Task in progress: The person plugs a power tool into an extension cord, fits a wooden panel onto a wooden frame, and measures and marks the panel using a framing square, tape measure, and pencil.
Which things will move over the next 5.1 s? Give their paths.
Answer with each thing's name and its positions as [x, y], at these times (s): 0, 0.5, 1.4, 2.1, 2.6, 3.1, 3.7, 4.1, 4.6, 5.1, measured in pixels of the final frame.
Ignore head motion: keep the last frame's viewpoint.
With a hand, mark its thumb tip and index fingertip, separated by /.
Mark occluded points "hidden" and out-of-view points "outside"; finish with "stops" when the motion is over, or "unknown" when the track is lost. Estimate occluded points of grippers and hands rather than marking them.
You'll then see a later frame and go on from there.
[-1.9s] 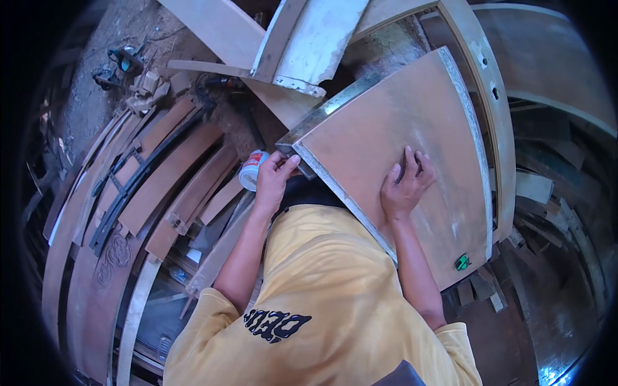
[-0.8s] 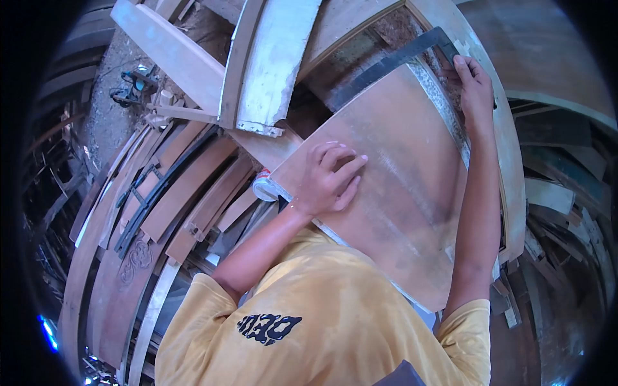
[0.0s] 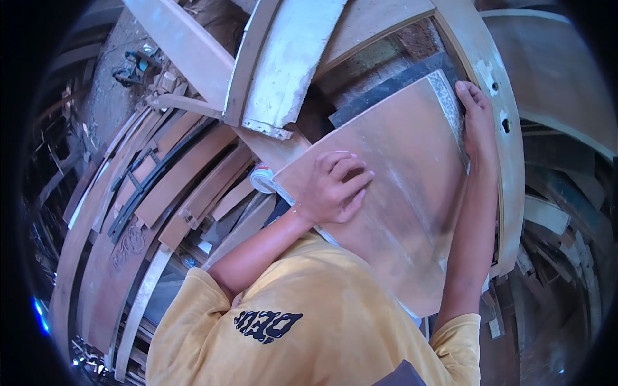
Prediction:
large brown wooden panel with pale edges: [406, 203] [406, 203] [406, 203] [406, 203] [406, 203] [406, 203] [418, 198] [428, 190] [433, 233] [320, 273]
metal framing square: [406, 79] [407, 84] [422, 74] [282, 40] [269, 6] [265, 2] stops
green and black tape measure: [451, 295] [451, 295] [451, 295] [451, 295] [452, 298] [457, 309] [453, 304] stops
left hand: [359, 191]/[370, 176] [358, 192]/[369, 176] [360, 195]/[369, 179] [261, 79]/[263, 73] [250, 61]/[218, 42] [335, 219]/[311, 201] [318, 226]/[280, 214] [324, 233]/[335, 223] [295, 285]/[328, 257] unknown
right hand: [457, 83]/[451, 85] [459, 83]/[452, 85] [473, 94]/[466, 93] [365, 253]/[383, 244] [451, 297]/[460, 299] [457, 311]/[460, 314] [449, 308]/[445, 301] [464, 298]/[460, 289] [424, 363]/[431, 352] [400, 346]/[411, 331]

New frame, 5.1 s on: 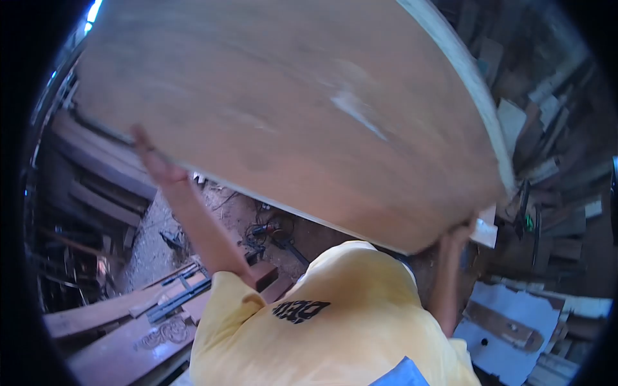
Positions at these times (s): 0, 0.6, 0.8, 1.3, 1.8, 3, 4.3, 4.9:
large brown wooden panel with pale edges: [299, 106] [332, 55] [383, 107] [453, 182] [430, 184] [410, 218] [406, 210] [406, 210]
green and black tape measure: [529, 223] [529, 223] [529, 223] [529, 223] [529, 223] [529, 223] [529, 220] [519, 174]
right hand: [479, 211]/[469, 199] [394, 178]/[405, 143] [383, 223]/[389, 200] [469, 248]/[451, 230] [469, 239]/[447, 230] [435, 246]/[434, 255] [530, 221]/[536, 222] [523, 173]/[520, 175]

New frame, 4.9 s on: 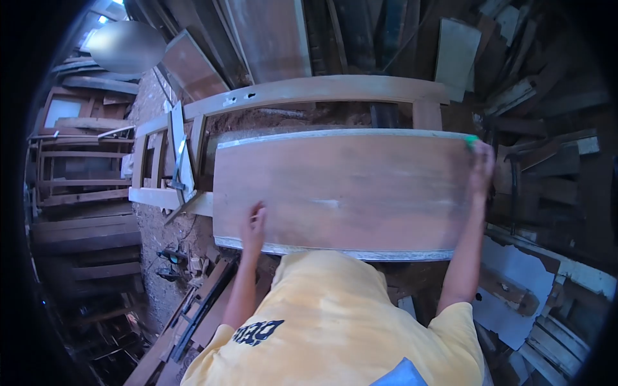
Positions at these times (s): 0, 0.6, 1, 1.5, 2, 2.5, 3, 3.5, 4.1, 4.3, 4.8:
green and black tape measure: [472, 142] [295, 140] [333, 103] [327, 103] [395, 101] [437, 113] [440, 125] [441, 129] [441, 126] [437, 119] [414, 203]
left hand: [265, 212]/[262, 203] [278, 139]/[280, 140] [205, 123]/[207, 124] [204, 121]/[205, 123] [200, 127]/[202, 127] [198, 122]/[200, 122] [196, 118]/[198, 118] [195, 115]/[198, 116] [194, 116]/[196, 117] [193, 123]/[195, 124] [198, 196]/[203, 196]
right hand: [475, 147]/[473, 145] [285, 140]/[289, 130] [334, 106]/[339, 102] [329, 106]/[332, 104] [388, 103]/[396, 102] [428, 113]/[438, 110] [428, 114]/[436, 111] [429, 113]/[436, 110] [430, 113]/[437, 108] [432, 117]/[438, 109] [426, 198]/[429, 199]

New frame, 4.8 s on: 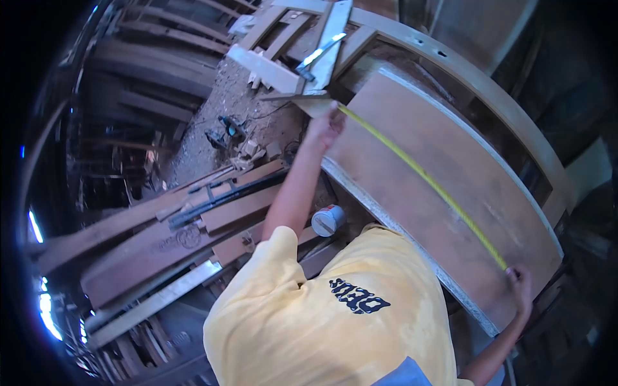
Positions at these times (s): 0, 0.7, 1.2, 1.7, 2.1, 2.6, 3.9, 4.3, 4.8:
large brown wooden panel with pale edges: [449, 193] [452, 196] [454, 202] [467, 183] [496, 149] [488, 153] stops
green and black tape measure: [514, 274] [510, 329] [513, 328] [537, 310] [554, 280] [558, 285] [467, 221] [473, 230] [467, 225]
left hand: [332, 101]/[337, 104] [355, 160]/[336, 149] [371, 95]/[357, 88] [395, 57]/[377, 59] [424, 38]/[402, 34] [385, 51]/[368, 37] [366, 114]/[375, 116] [334, 97]/[343, 98] [336, 95]/[343, 97]
right hand: [511, 270]/[511, 273] [521, 320]/[516, 318] [529, 312]/[523, 315] [549, 296]/[543, 300] [566, 266]/[561, 268] [569, 274]/[566, 273] [463, 218]/[463, 219] [469, 228]/[471, 230] [464, 222]/[465, 222]

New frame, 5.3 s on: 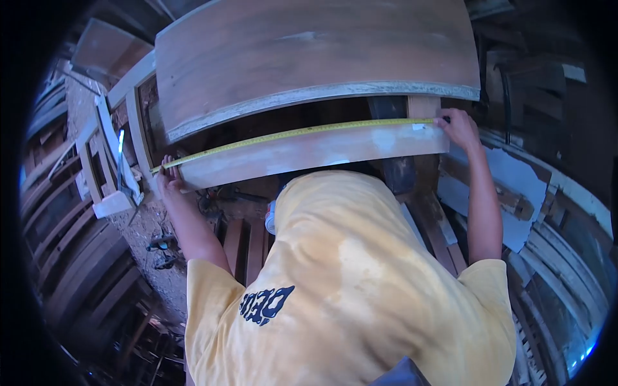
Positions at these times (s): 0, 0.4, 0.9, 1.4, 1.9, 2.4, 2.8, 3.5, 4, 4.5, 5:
large brown wooden panel with pale edges: [314, 48] [314, 48] [314, 48] [314, 48] [312, 48] [312, 86] [321, 111] [315, 117] [318, 98] stops
green and black tape measure: [444, 120] [440, 118] [442, 125] [430, 117] [484, 69] [493, 112] [488, 145] [483, 158] [466, 140] [291, 171] [276, 173]
left hand: [160, 169]/[164, 160] [158, 169]/[163, 161] [155, 162]/[160, 154] [250, 84]/[258, 82] [160, 84]/[168, 94] [158, 131]/[167, 140] [162, 154]/[175, 162] [163, 166]/[169, 175] [194, 197]/[178, 201] [193, 204]/[181, 210] [184, 200]/[184, 198]
right hand: [435, 122]/[438, 117] [437, 119]/[442, 116] [438, 125]/[441, 119] [424, 103]/[421, 106] [478, 50]/[476, 55] [490, 88]/[489, 94] [487, 123]/[485, 127] [480, 137]/[480, 143] [459, 129]/[459, 131] [287, 179]/[294, 173] [269, 187]/[274, 176]

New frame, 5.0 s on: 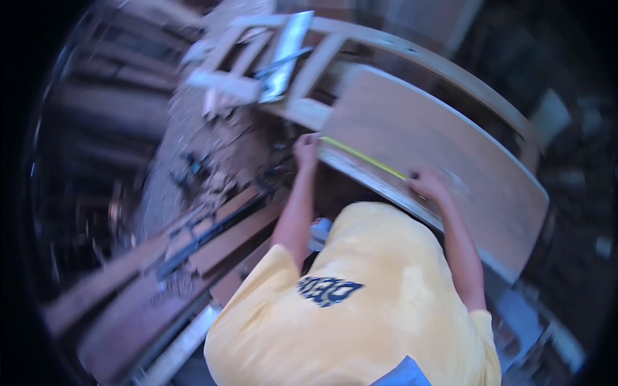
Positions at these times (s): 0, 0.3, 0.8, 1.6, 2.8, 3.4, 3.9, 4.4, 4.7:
green and black tape measure: [414, 180] [475, 214] [526, 272] [530, 274] [536, 278] [535, 276] stops
black pencil: hidden hidden hidden hidden [517, 284] [520, 277] [515, 264] stops
left hand: [315, 136]/[313, 136] [314, 132]/[313, 134] [309, 128]/[305, 126] [314, 131]/[301, 126] [369, 162]/[329, 140] [364, 161]/[331, 138] [402, 183]/[378, 146] unknown
right hand: [407, 183]/[411, 181] [472, 222]/[475, 215] [526, 270]/[526, 268] [550, 350]/[555, 345] [515, 272]/[516, 270] [516, 265]/[515, 263] [507, 254]/[507, 252] [504, 257]/[505, 257] [503, 257]/[504, 258]

